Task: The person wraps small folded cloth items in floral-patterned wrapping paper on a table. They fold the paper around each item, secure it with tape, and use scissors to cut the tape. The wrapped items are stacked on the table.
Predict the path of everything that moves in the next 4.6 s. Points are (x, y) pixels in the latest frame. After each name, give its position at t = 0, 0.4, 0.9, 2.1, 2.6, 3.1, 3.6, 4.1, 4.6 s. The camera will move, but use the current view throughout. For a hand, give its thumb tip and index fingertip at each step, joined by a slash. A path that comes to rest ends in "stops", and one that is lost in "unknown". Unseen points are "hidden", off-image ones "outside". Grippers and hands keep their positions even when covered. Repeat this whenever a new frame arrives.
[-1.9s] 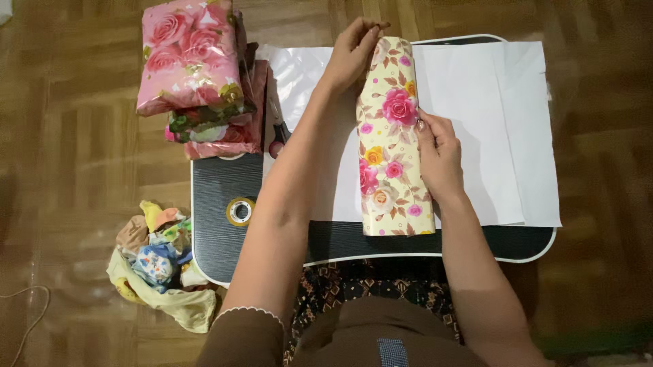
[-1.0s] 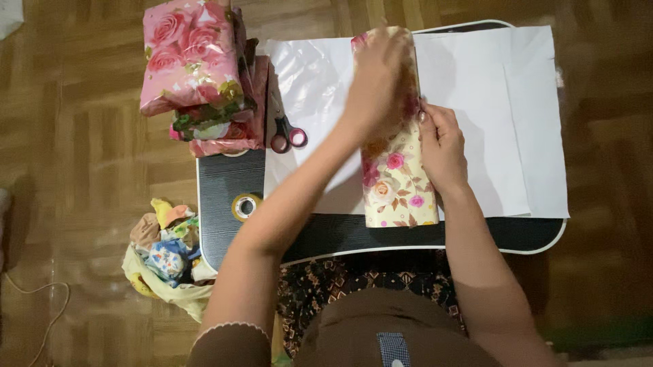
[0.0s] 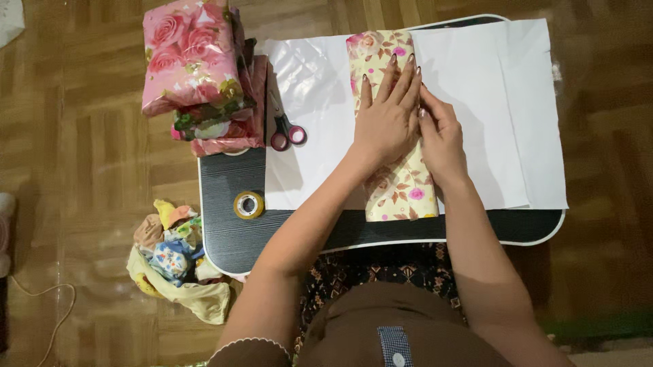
cream floral wrapping paper package: (393, 125) (394, 126) (389, 126) (396, 125) (405, 128) (408, 129) (403, 127) (391, 127) (391, 128)
left hand: (414, 112)/(414, 74) (373, 118)/(349, 92) (380, 118)/(357, 110) (426, 131)/(383, 89) (434, 138)/(412, 96) (440, 140)/(419, 95) (420, 141)/(405, 87) (405, 144)/(390, 102) (409, 145)/(388, 104)
right hand: (422, 113)/(419, 91) (420, 114)/(417, 92) (412, 115)/(411, 104) (428, 116)/(417, 120) (444, 118)/(446, 109) (441, 117)/(438, 114) (419, 115)/(424, 104) (409, 116)/(408, 103) (412, 113)/(405, 98)

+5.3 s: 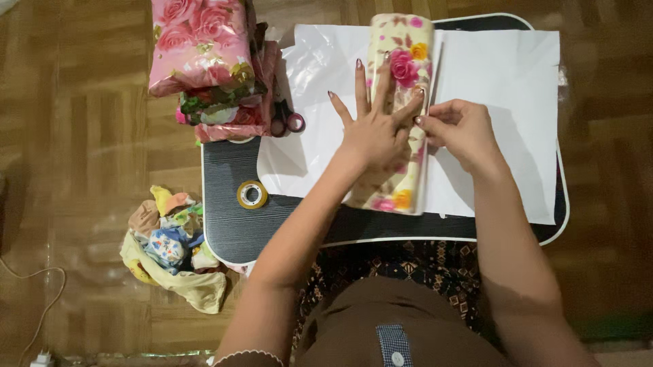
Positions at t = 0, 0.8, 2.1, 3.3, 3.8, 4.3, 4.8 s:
cream floral wrapping paper package: (394, 114) (392, 101) (394, 98) stops
yellowish tape roll: (252, 195) (252, 195) (252, 195) (234, 169) (358, 151) (392, 137) (390, 144)
left hand: (407, 130)/(421, 96) (399, 123)/(418, 114) (349, 129)/(350, 118) (238, 160)/(225, 143) (370, 161)/(347, 107) (406, 158)/(365, 109) (383, 137)/(375, 111)
right hand: (423, 120)/(426, 117) (424, 125)/(428, 100) (397, 136)/(406, 110) (389, 143)/(396, 107) (398, 135)/(394, 124) (403, 147)/(409, 121) (399, 160)/(400, 127)

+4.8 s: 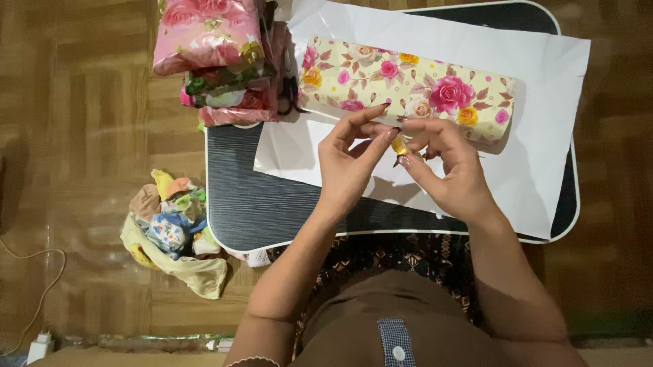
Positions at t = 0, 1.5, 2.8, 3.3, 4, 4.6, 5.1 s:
left hand: (390, 136)/(382, 109) (361, 138)/(368, 129) (396, 125)/(388, 94) (393, 123)/(390, 95) (396, 121)/(390, 97) (396, 122)/(389, 98) (391, 126)/(385, 94)
right hand: (405, 161)/(408, 127) (406, 163)/(414, 164) (407, 138)/(418, 133) (408, 129)/(407, 122) (409, 121)/(421, 111) (409, 118)/(417, 102) (408, 118)/(409, 89)

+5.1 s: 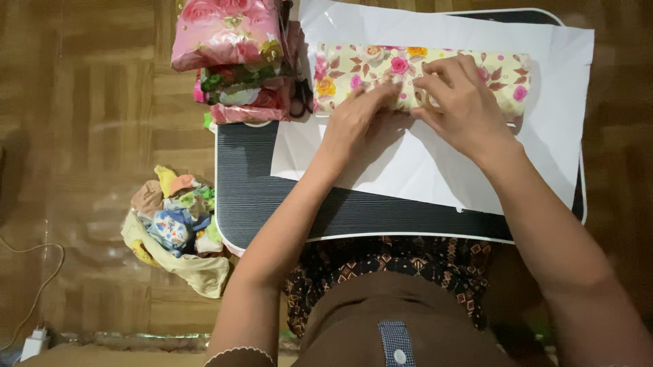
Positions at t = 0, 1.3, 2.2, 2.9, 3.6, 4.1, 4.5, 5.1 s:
yellowish tape roll: hidden (429, 124) (430, 126) (397, 130) (389, 133) (389, 134) (390, 135) (366, 120)
pink and black handled scissors: (301, 94) (311, 111) (493, 126) (459, 140) (452, 157) (436, 149) (432, 144) (439, 157)
left hand: (399, 123)/(394, 92) (308, 143)/(295, 92) (451, 143)/(420, 125) (401, 137)/(392, 133) (391, 144)/(383, 141) (392, 144)/(384, 138) (393, 147)/(385, 141) (372, 132)/(368, 126)
right hand: (416, 117)/(418, 87) (416, 150)/(425, 124) (497, 133)/(487, 116) (460, 160)/(461, 124) (452, 168)/(442, 130) (439, 159)/(431, 121) (441, 147)/(425, 124) (451, 164)/(452, 146)

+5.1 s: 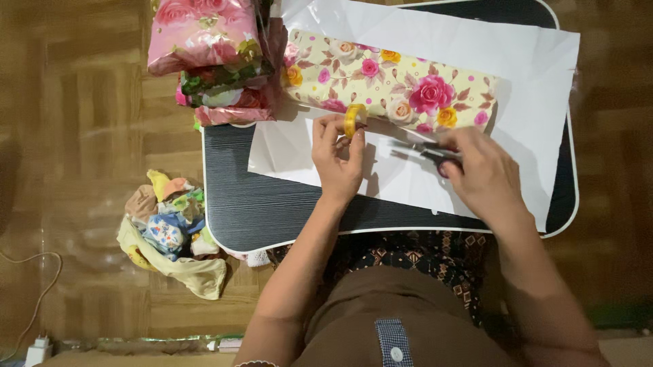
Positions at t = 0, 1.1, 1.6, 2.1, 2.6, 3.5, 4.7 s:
cream floral wrapping paper package: (390, 84) (390, 84) (391, 84) (438, 65) stops
yellowish tape roll: (355, 120) (354, 119) (362, 125) (381, 149) (382, 151) (394, 134) (386, 119)
pink and black handled scissors: (428, 154) (397, 170) stops
left hand: (361, 132)/(357, 126) (362, 130)/(357, 122) (361, 135)/(363, 132) (373, 150)/(378, 152) (372, 146)/(383, 144) (378, 131)/(370, 109) (370, 103)/(361, 71)
right hand: (442, 160)/(442, 142) (414, 178)/(409, 161) (405, 119)/(386, 80) (427, 121)/(413, 103) (398, 132)/(390, 131) (410, 131)/(411, 124) (391, 101)/(392, 99)

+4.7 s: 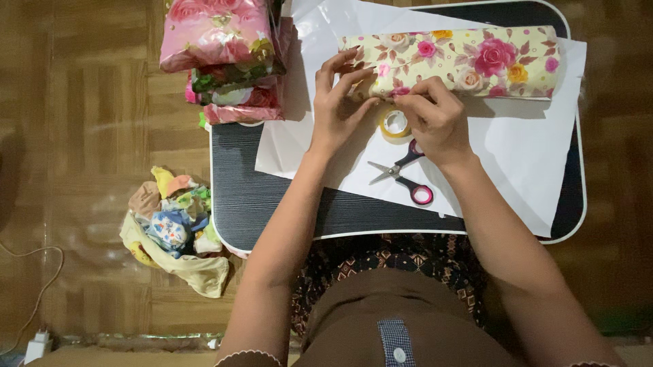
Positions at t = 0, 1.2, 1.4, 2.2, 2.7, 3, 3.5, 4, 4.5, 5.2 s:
yellowish tape roll: (395, 122) (395, 122) (395, 122) (390, 109) (380, 111) (374, 110) (370, 110) (365, 108) (364, 109) (360, 113)
pink and black handled scissors: (404, 171) (404, 171) (404, 171) (421, 159) (434, 126) (429, 125) (415, 132) (403, 124) stops
left hand: (378, 102)/(370, 69) (380, 101)/(375, 75) (377, 99)/(369, 78) (401, 131)/(386, 109) (394, 126)/(374, 111) (386, 121)/(369, 111) (379, 119)/(364, 115) (371, 116)/(360, 116) (371, 118)/(359, 119) (364, 117)/(353, 121)
right hand: (399, 101)/(401, 98) (413, 73)/(421, 52) (417, 104)/(420, 81) (419, 175)/(425, 155) (426, 153)/(438, 118) (440, 142)/(424, 111) (416, 144)/(418, 131) (402, 134)/(407, 124) (412, 137)/(409, 127) (408, 142)/(407, 129)

